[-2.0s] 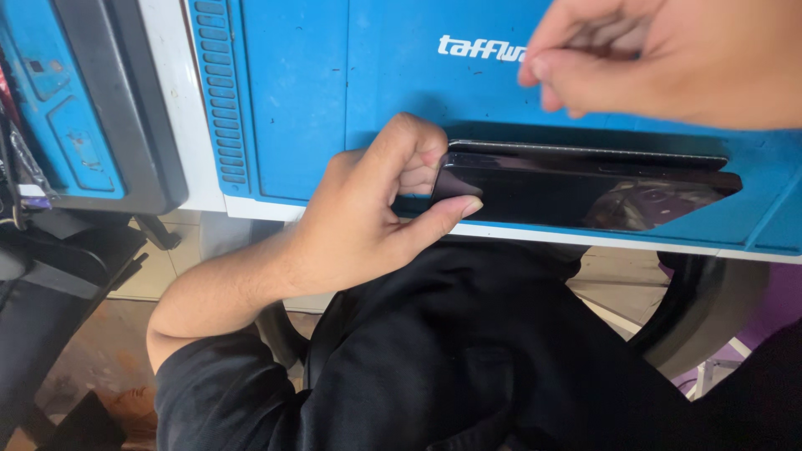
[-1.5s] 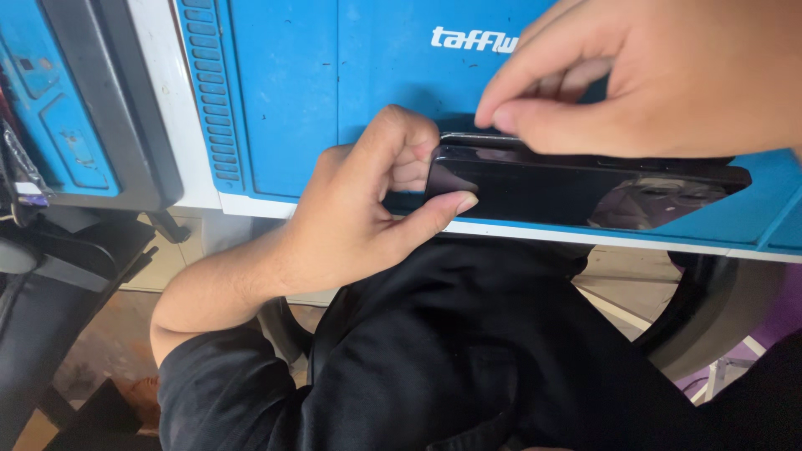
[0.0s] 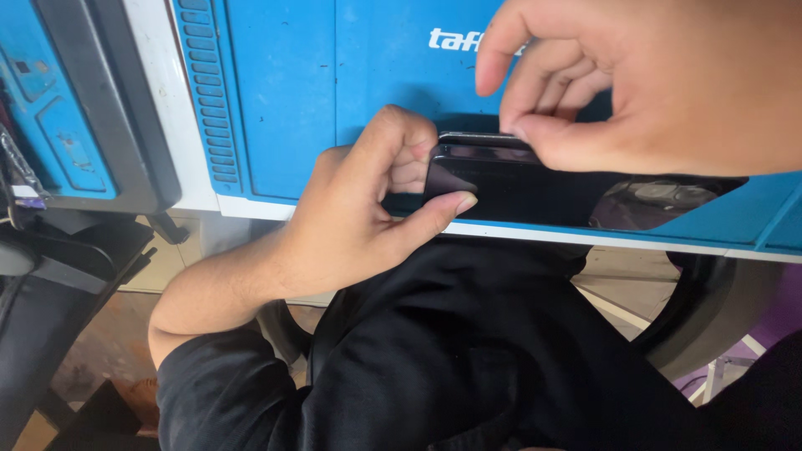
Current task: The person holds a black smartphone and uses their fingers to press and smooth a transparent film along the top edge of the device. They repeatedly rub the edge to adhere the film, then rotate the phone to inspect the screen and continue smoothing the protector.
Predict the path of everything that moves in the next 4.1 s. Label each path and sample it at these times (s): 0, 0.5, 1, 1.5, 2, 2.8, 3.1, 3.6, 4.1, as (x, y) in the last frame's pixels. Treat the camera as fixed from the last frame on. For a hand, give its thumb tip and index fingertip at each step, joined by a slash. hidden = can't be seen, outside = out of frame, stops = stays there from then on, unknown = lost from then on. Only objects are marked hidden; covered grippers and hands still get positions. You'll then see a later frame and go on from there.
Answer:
right hand: (521, 129)/(491, 82) (523, 133)/(508, 82) (515, 140)/(508, 92) (515, 139)/(508, 91) (556, 104)/(532, 77) (530, 135)/(524, 124) (511, 144)/(503, 125) (514, 141)/(499, 126) (522, 147)/(500, 133)

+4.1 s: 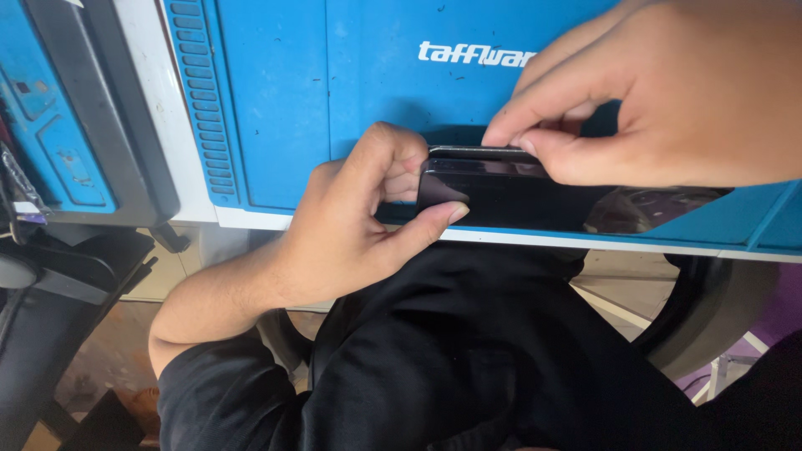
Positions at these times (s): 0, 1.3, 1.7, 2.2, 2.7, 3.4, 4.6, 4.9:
right hand: (519, 155)/(498, 140) (528, 145)/(536, 97) (527, 144)/(534, 94) (540, 142)/(531, 91) (523, 143)/(507, 87) (524, 146)/(503, 76) (530, 144)/(508, 105) (530, 142)/(511, 94)

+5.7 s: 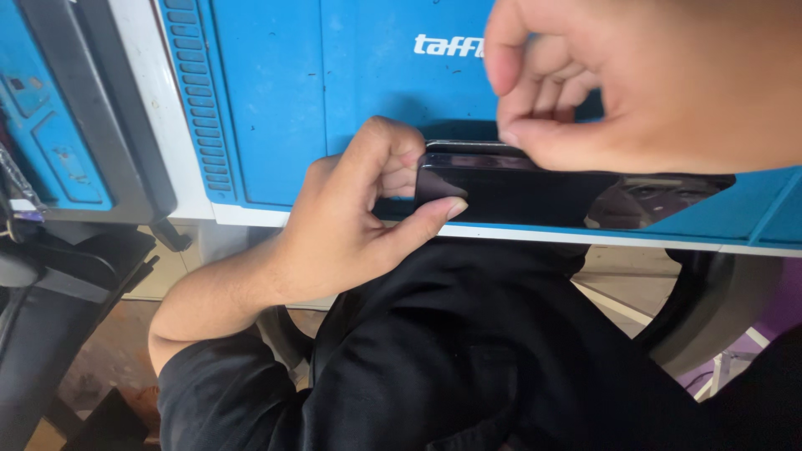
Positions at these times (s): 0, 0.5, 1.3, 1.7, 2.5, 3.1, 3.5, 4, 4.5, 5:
right hand: (513, 131)/(509, 84) (512, 131)/(507, 84) (554, 92)/(518, 76) (538, 81)/(531, 63) (515, 132)/(494, 117) (528, 139)/(503, 130) (514, 137)/(492, 126) (519, 141)/(500, 126) (523, 144)/(490, 128) (500, 139)/(483, 124)

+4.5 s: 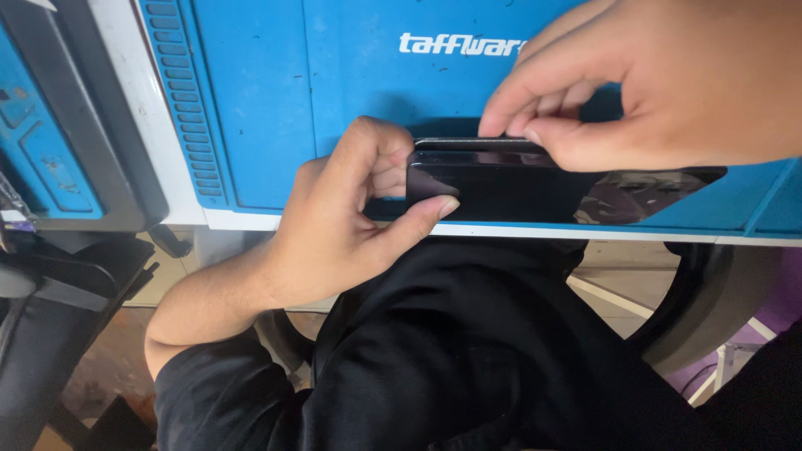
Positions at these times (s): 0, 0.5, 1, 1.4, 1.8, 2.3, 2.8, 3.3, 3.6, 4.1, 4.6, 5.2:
black smartphone: (563, 184) (562, 185) (559, 186) (559, 185) (562, 184) (562, 184) (562, 184) (562, 186) (560, 186) (564, 187) (527, 215) (476, 232)
left hand: (446, 203)/(409, 160) (445, 205)/(406, 161) (443, 205)/(404, 165) (444, 204)/(407, 160) (444, 203)/(406, 161) (445, 203)/(407, 162) (444, 203)/(405, 162) (442, 206)/(402, 164) (442, 206)/(401, 166) (448, 205)/(403, 164) (433, 228)/(400, 193) (411, 246)/(379, 222)
right hand: (517, 142)/(483, 127) (494, 138)/(477, 123) (513, 143)/(488, 131) (514, 144)/(481, 129) (526, 140)/(495, 128) (515, 140)/(491, 125) (530, 122)/(498, 123) (502, 147)/(509, 133) (528, 107)/(557, 99) (522, 128)/(504, 111) (497, 168)/(469, 156) (451, 197)/(435, 183)

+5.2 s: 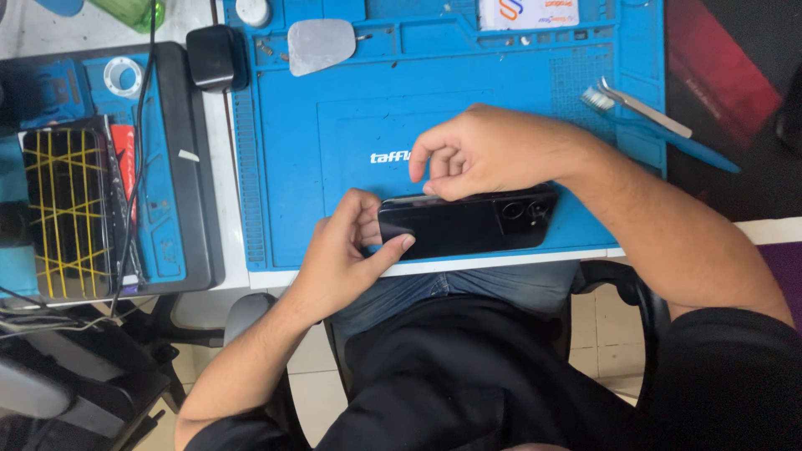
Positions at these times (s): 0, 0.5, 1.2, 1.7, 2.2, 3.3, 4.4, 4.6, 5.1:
black smartphone: (466, 224) (488, 191) (522, 173) (519, 175) (517, 178) (522, 178) (529, 180) stops
left hand: (408, 242)/(377, 221) (415, 213)/(382, 184) (429, 195)/(397, 158) (432, 198)/(400, 160) (431, 201)/(399, 167) (435, 203)/(404, 169) (434, 208)/(402, 178) stops
right hand: (441, 192)/(426, 182) (446, 168)/(422, 140) (493, 141)/(475, 104) (492, 138)/(476, 104) (493, 138)/(484, 99) (493, 139)/(485, 105) (508, 158)/(486, 133) (498, 154)/(501, 143) (489, 126)/(472, 110)

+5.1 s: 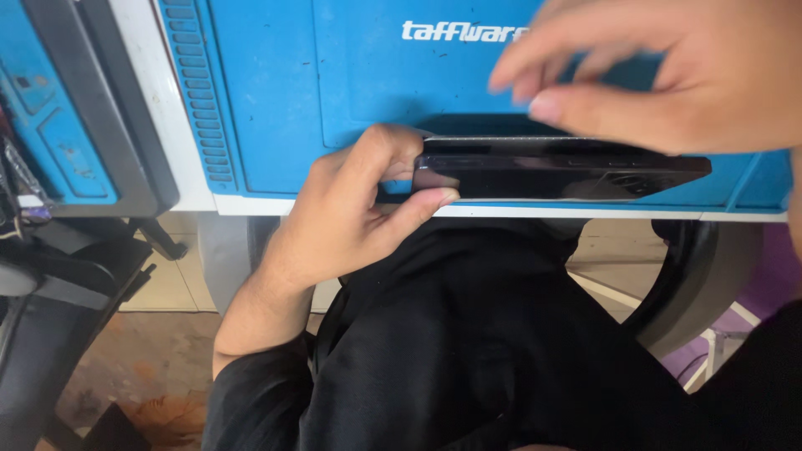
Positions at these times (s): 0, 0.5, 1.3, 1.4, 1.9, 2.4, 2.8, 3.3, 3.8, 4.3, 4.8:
left hand: (444, 195)/(414, 163) (451, 192)/(419, 153) (451, 192)/(411, 154) (448, 194)/(412, 153) (447, 192)/(412, 153) (448, 189)/(414, 154) (448, 188)/(412, 152) (446, 191)/(412, 154) (452, 193)/(421, 133) stops
right hand: (522, 103)/(501, 82) (544, 124)/(506, 103) (517, 132)/(501, 121) (515, 130)/(498, 119) (527, 127)/(487, 74) (530, 127)/(512, 88) (534, 124)/(512, 85) (543, 126)/(515, 84) (537, 132)/(519, 94) (533, 124)/(511, 84) (525, 126)/(515, 78)

